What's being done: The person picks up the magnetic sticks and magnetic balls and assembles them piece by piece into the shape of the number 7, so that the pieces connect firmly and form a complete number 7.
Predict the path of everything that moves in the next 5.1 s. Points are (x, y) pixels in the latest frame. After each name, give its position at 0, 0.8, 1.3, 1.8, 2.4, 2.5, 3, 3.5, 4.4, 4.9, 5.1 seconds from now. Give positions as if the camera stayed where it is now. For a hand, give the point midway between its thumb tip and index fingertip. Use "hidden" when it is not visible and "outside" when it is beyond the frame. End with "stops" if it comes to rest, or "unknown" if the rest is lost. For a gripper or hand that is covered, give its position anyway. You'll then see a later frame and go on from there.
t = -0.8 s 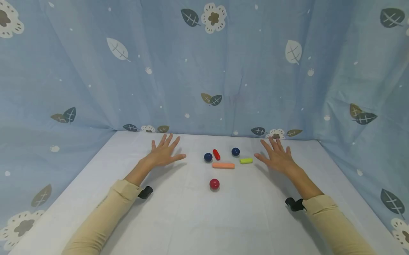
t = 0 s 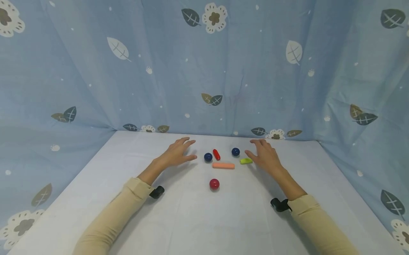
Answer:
short red magnetic stick: (217, 154) (217, 154) (217, 154) (217, 154) (216, 154) (216, 154) (216, 153) (216, 154) (220, 152) (224, 151) (224, 152)
left hand: (194, 150) (206, 156) (209, 158) (208, 159) (207, 157) stops
right hand: (249, 147) (232, 154) (225, 155) (222, 156) (219, 156) (219, 156) (216, 157) (216, 158) (220, 156) (225, 154) (225, 155)

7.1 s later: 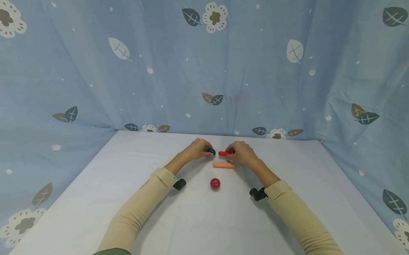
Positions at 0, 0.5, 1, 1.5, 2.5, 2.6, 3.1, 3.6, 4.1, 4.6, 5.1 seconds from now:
right hand: (225, 156) (223, 156) (222, 156) (222, 156) (232, 153) (233, 153) (235, 151) (237, 149) (236, 150) stops

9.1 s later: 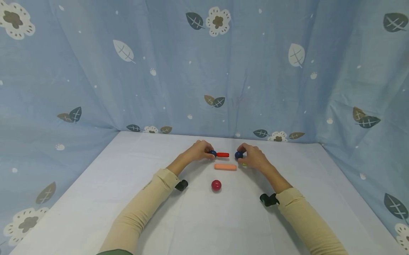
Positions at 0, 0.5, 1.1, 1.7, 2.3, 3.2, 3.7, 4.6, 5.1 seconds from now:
right hand: (237, 157) (237, 157) (235, 158) (232, 158) (231, 158) (232, 157) (236, 158) (245, 160) (246, 161)

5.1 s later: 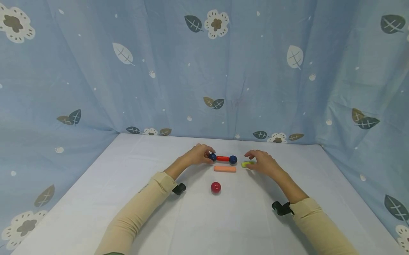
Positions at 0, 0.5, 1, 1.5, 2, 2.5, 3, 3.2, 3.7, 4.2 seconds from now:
left hand: (213, 159) (213, 159) (214, 159) (215, 165) (216, 169) (216, 170) (216, 171) (215, 171) (215, 171) (211, 171)

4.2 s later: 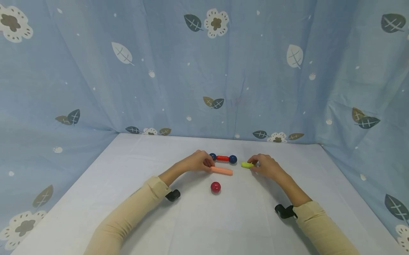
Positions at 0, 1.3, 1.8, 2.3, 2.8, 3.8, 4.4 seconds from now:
short yellow-green magnetic stick: (247, 165) (244, 168) (242, 169) (242, 170) (240, 170) stops
right hand: (249, 167) (245, 169) (244, 171) (243, 172) (241, 173) stops

